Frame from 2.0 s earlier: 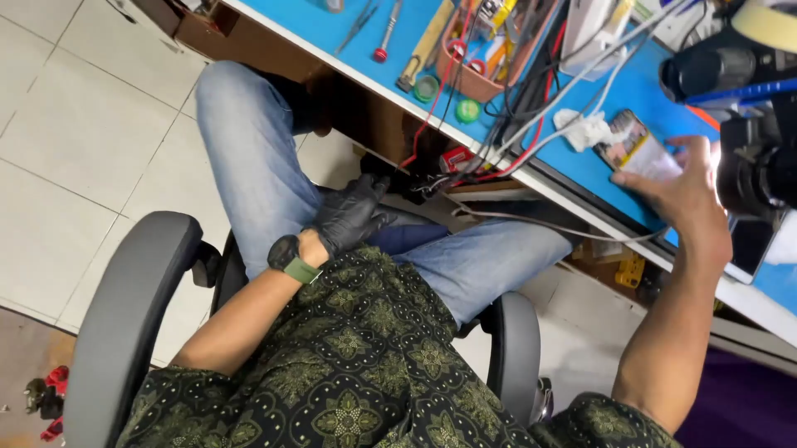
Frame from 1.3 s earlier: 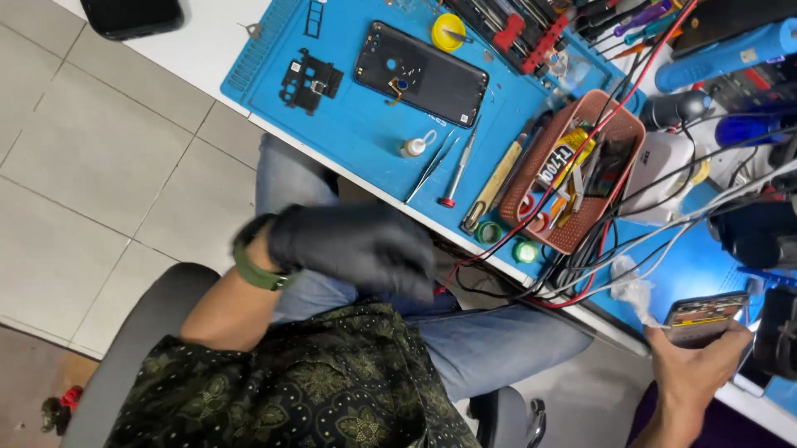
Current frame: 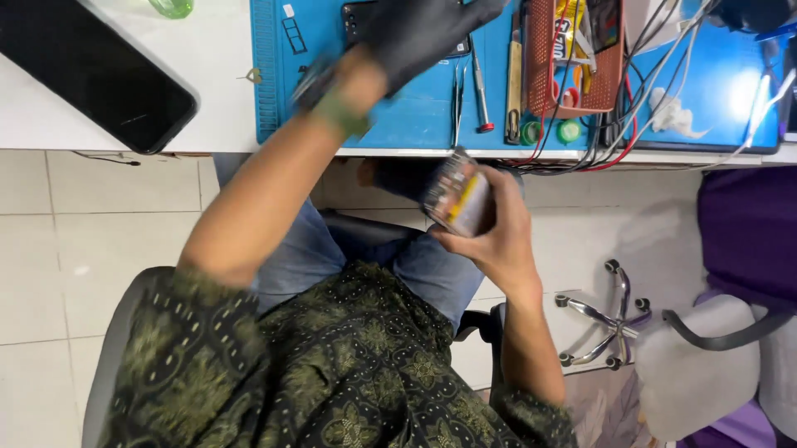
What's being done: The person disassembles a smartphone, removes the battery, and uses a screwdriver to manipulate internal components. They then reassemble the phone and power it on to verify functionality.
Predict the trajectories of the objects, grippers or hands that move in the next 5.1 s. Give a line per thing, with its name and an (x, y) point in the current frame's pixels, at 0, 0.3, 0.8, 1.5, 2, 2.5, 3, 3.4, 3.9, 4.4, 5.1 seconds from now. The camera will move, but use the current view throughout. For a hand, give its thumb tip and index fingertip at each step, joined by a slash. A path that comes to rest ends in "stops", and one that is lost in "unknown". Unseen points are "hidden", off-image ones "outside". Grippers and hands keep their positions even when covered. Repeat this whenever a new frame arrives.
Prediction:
opened smartphone with exposed battery: (460, 197) (357, 126) (386, 148) (416, 130) (405, 128) (405, 128) (400, 128) stops
blue fingerprint sensor with flex cable: (392, 52) (392, 52) (392, 52) (388, 54) (463, 97) (385, 123) (378, 121) stops
metal tweezers: (457, 106) (457, 106) (501, 62) hidden hidden (513, 92) stops
left hand: (452, 40)/outside (367, 198)/(341, 110) (375, 159)/(379, 137) (429, 189)/(425, 156) (405, 166)/(413, 164) (362, 169)/(333, 151) (378, 187)/(368, 159) (370, 184)/(359, 154) (369, 186)/(356, 154) (383, 177)/(368, 142) (381, 171)/(361, 129)
right hand: (430, 233)/(476, 170) (351, 190)/(373, 91) (473, 103)/(477, 96) (405, 66)/(408, 71) (470, 115)/(479, 112) (393, 138)/(396, 138) (381, 137)/(392, 142) stops

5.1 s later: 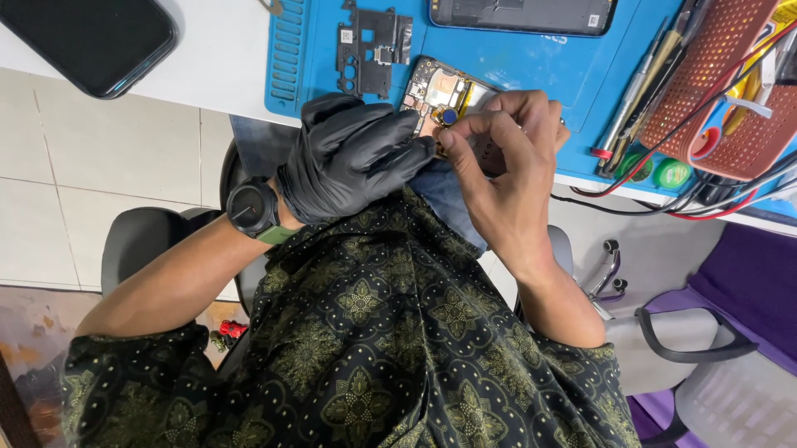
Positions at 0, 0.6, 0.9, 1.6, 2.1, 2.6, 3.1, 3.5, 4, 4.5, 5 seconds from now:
black motherboard cover plate: (374, 51) (374, 51) (374, 51) (374, 51) (374, 51) (374, 51) (374, 51) (374, 51) (374, 51) (383, 60) (376, 74)
left hand: (427, 160)/(418, 106) (432, 154)/(427, 127) (427, 152)/(429, 137) (425, 167)/(444, 154) (429, 174)/(441, 153) (433, 166)/(432, 126) (365, 98)/outside (362, 96)/outside (368, 99)/outside (357, 76)/outside (361, 38)/outside
right hand: (441, 131)/(452, 139) (444, 136)/(454, 139) (443, 136)/(454, 140) (482, 141)/(489, 131) (455, 156)/(450, 123) (464, 140)/(468, 112) (476, 124)/(477, 90) (480, 118)/(470, 84) (469, 126)/(410, 101) (455, 127)/(457, 83) (454, 123)/(440, 90)

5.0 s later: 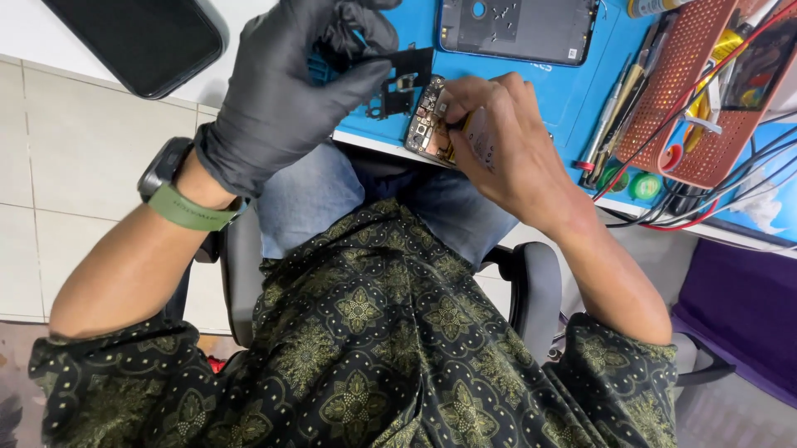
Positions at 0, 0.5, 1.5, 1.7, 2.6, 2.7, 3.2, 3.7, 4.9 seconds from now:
opened smartphone with exposed battery: (473, 133) (473, 137) (473, 137) (472, 137) (473, 136) (471, 131) (487, 144) (455, 237) (454, 242)
blue fingerprint sensor with flex cable: (454, 135) (460, 145) (458, 146) (458, 145) (450, 125) (450, 125) (476, 135) (457, 231) (457, 233)
black motherboard cover plate: (398, 82) (447, 95) (442, 122) (441, 121) (437, 120) (438, 116) (466, 119) (462, 218) (462, 217)
left hand: (387, 53)/(380, 7) (450, 62)/(459, 22) (467, 84)/(472, 65) (465, 82)/(467, 70) (456, 74)/(466, 49) (429, 31)/(435, 22) (424, 209)/(389, 141) (446, 228)/(457, 204) (448, 226)/(452, 199)
right hand: (458, 132)/(449, 101) (465, 155)/(470, 131) (466, 159)/(475, 140) (466, 159)/(472, 142) (462, 157)/(478, 130) (448, 181)/(495, 108) (458, 194)/(529, 115) (479, 226)/(475, 202) (475, 230)/(471, 201)

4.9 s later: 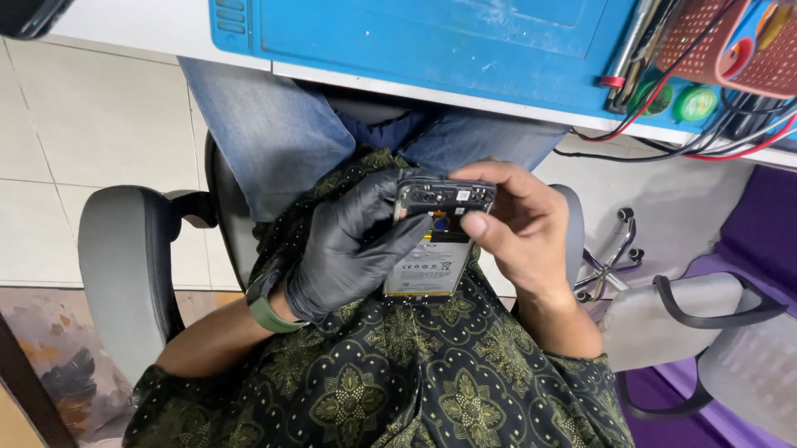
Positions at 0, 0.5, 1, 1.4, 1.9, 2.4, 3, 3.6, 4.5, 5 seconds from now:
opened smartphone with exposed battery: (436, 236) (387, 230) (275, 214) (410, 84) (451, 56) (461, 68) (477, 63) (476, 83) (468, 84) (466, 86)
blue fingerprint sensor with flex cable: (440, 224) (386, 207) (246, 180) (370, 60) (411, 42) (418, 68) (418, 51) hidden hidden hidden
black motherboard cover plate: (446, 203) (382, 187) (229, 159) (347, 40) (396, 24) (404, 56) (410, 40) (416, 81) (418, 59) (419, 61)
silver screwdriver with red cap: (628, 37) (628, 37) (628, 37) (628, 37) (628, 37) (628, 37) (668, 17) outside outside outside
left hand: (426, 218)/(431, 181) (371, 205)/(356, 174) (222, 189)/(184, 159) (351, 88)/(316, 74) (425, 66)/(336, 9) (424, 106)/outside (415, 131)/(409, 8) (404, 141)/(426, 27) (409, 126)/(400, 55) (402, 122)/(404, 47)
right hand: (464, 217)/(461, 176) (447, 166)/(429, 160) (358, 62)/(346, 50) outside (443, 140)/(491, 28) (461, 144)/(490, 59) (682, 59)/(688, 31) outside outside outside

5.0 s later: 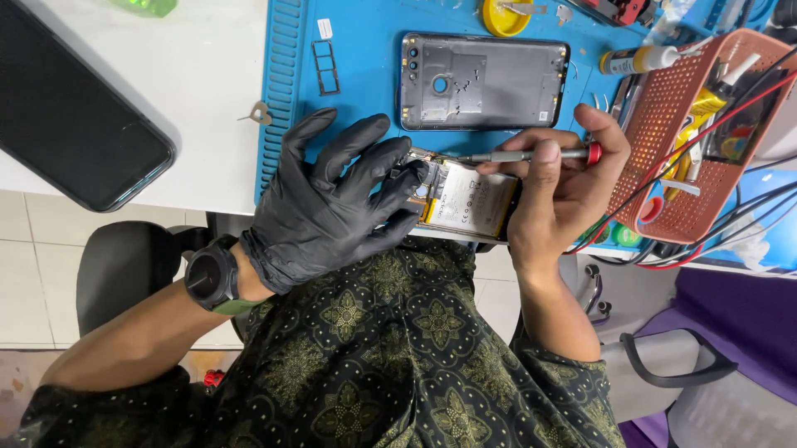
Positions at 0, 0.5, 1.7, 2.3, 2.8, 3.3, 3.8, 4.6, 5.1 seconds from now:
black motherboard cover plate: (425, 179) (423, 178) (418, 175) (406, 187) (407, 188) (411, 179) (412, 174) (412, 184) (413, 174)
silver screwdriver with red cap: (526, 156) (523, 161) (459, 167) (473, 169) (475, 172) (462, 173) (546, 152) (570, 88) (516, 185)
left hand: (411, 217)/(416, 172) (418, 210)/(419, 165) (411, 210)/(395, 178) (397, 185)/(398, 175) (403, 177)/(423, 147) (427, 197)/(426, 166) (421, 202)/(402, 180) (413, 192)/(415, 127) (413, 195)/(412, 167)
right hand: (552, 145)/(580, 120) (550, 151)/(574, 130) (460, 174)/(477, 164) (473, 189)/(460, 108) (465, 195)/(455, 110) (472, 172)/(443, 120) (507, 137)/(575, 80) (573, 60)/(648, 40) (528, 172)/(571, 150)

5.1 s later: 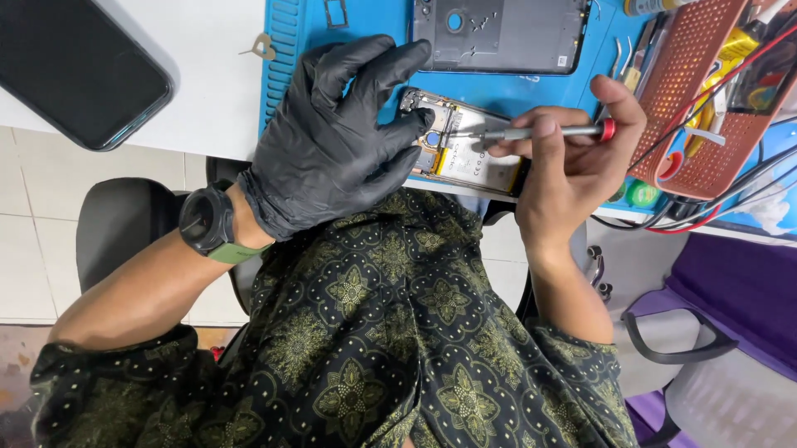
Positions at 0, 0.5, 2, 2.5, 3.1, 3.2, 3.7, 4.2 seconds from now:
silver screwdriver with red cap: (536, 132) (536, 131) (525, 134) (534, 151) (495, 164) (466, 149) (470, 138) (472, 140)
left hand: (425, 145)/(424, 116) (434, 155)/(449, 132) (428, 158)/(449, 106) (427, 156)/(406, 165) (425, 160)/(421, 154) (424, 157)/(423, 151) (422, 164)/(450, 139) (420, 143)/(431, 85)
right hand: (548, 118)/(595, 91) (558, 113)/(598, 95) (541, 117)/(584, 101) (546, 137)/(590, 125) (498, 164)/(517, 137) (477, 155)/(491, 151) (507, 133)/(471, 78) (474, 156)/(458, 100)

